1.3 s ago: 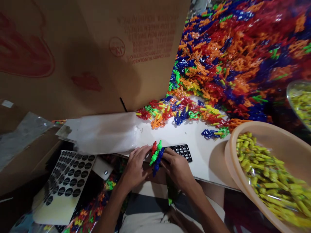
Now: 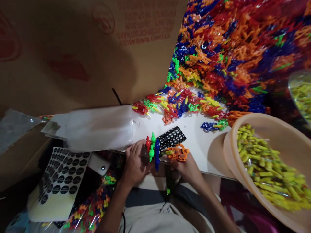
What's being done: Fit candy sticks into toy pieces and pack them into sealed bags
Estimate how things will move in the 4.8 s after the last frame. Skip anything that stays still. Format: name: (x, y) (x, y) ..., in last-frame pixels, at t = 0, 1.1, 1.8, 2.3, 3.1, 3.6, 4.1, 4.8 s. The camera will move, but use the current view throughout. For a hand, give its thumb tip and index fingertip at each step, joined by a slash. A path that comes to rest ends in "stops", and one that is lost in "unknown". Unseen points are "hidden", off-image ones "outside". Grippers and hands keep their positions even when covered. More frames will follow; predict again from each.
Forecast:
black perforated tray: (168, 140) (168, 140) (170, 142) (169, 148) (174, 144) (173, 145) (173, 145) (177, 150)
blue toy candy stick: (157, 153) (157, 154) (160, 157) (155, 156) (156, 158) (158, 158) (157, 162) hidden
orange toy candy stick: (177, 153) (162, 159) (165, 161) (158, 162) (160, 164) (162, 163) (162, 166) hidden
red toy candy stick: (169, 115) (169, 115) (169, 118) (177, 148) (169, 142) (170, 141) (162, 145) (163, 148)
left hand: (153, 156)/(148, 143) (152, 158)/(148, 142) (149, 159)/(147, 140) (149, 161)/(149, 142) (153, 156)/(154, 142) (154, 155)/(153, 142) (158, 161)/(155, 142) (163, 147)/(168, 135)
right hand: (167, 153)/(164, 159) (163, 158)/(160, 162) (166, 107)/(167, 108) (189, 154)/(187, 157) (164, 147)/(160, 149) (164, 146)/(160, 150) (162, 145)/(158, 147) (180, 117)/(177, 117)

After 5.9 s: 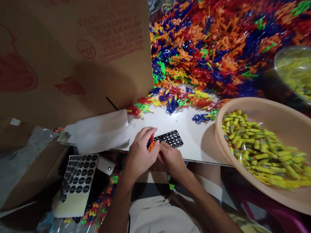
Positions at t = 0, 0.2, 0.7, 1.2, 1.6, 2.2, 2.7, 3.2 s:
black perforated tray: (165, 140) (165, 141) (161, 144) (162, 142) (163, 142) (163, 143) (167, 141) (168, 146)
red toy candy stick: (152, 137) (152, 138) hidden hidden hidden (155, 136) (158, 135) (158, 137)
orange toy candy stick: (152, 146) (153, 144) (152, 143) (152, 142) (151, 142) (155, 145) (158, 143) (158, 145)
blue toy candy stick: (172, 105) (172, 105) (172, 105) (167, 106) (160, 125) (168, 147) (157, 151) (156, 155)
left hand: (156, 140)/(158, 130) (159, 140)/(158, 130) (152, 141)/(159, 130) (152, 141)/(158, 130) (154, 140)/(158, 128) (154, 158)/(147, 140) (154, 155)/(146, 135) (160, 158)/(151, 139)
right hand: (156, 151)/(153, 150) (157, 149)/(154, 150) (162, 136)/(158, 132) (165, 104)/(166, 100) (173, 123)/(170, 121) (163, 149)/(162, 148) (163, 156)/(158, 155) (183, 121)/(176, 119)

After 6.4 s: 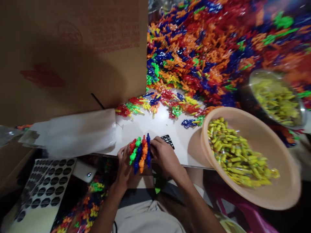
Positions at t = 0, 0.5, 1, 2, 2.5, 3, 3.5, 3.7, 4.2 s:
black perforated tray: (160, 144) (158, 146) (157, 148) (159, 144) (156, 150) (157, 150) (161, 149) (161, 149) (159, 147)
blue toy candy stick: (189, 123) (178, 126) (168, 125) (151, 151) (149, 152) (149, 151) (155, 144) (156, 148) (153, 148)
orange toy candy stick: (154, 109) (154, 109) (154, 109) (154, 109) (154, 109) (157, 114) (159, 154) (155, 153) (150, 148)
right hand: (152, 145)/(147, 145) (175, 127)/(179, 124) (175, 131)/(173, 133) (155, 153)/(150, 154) (156, 139)/(154, 140) (156, 118)/(160, 115) (153, 156)/(152, 162) (152, 159)/(148, 157) (153, 157)/(148, 153)

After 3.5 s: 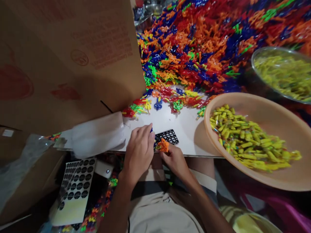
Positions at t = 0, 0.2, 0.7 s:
orange toy candy stick: (163, 146) (160, 145) (155, 142)
left hand: (152, 133)/(154, 124) (154, 135)/(154, 125) (158, 136)/(154, 127)
right hand: (158, 149)/(159, 154) (158, 152)/(155, 151) (159, 151)/(155, 148)

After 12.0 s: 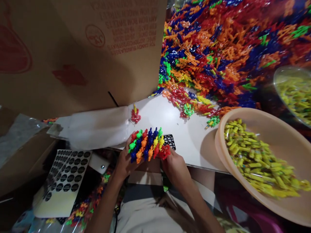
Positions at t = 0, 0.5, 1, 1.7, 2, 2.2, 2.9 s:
black perforated tray: hidden (158, 146) (159, 150) (170, 148) (169, 147) (168, 146) (167, 143)
red toy candy stick: (136, 115) (136, 115) (136, 116) (172, 136) (162, 137) (161, 140) hidden
right hand: (164, 157)/(157, 157) (166, 145)/(162, 144) (142, 108)/(137, 111) (166, 139)/(165, 144) (163, 140)/(161, 143) (163, 142)/(160, 144) (147, 104)/(150, 98)

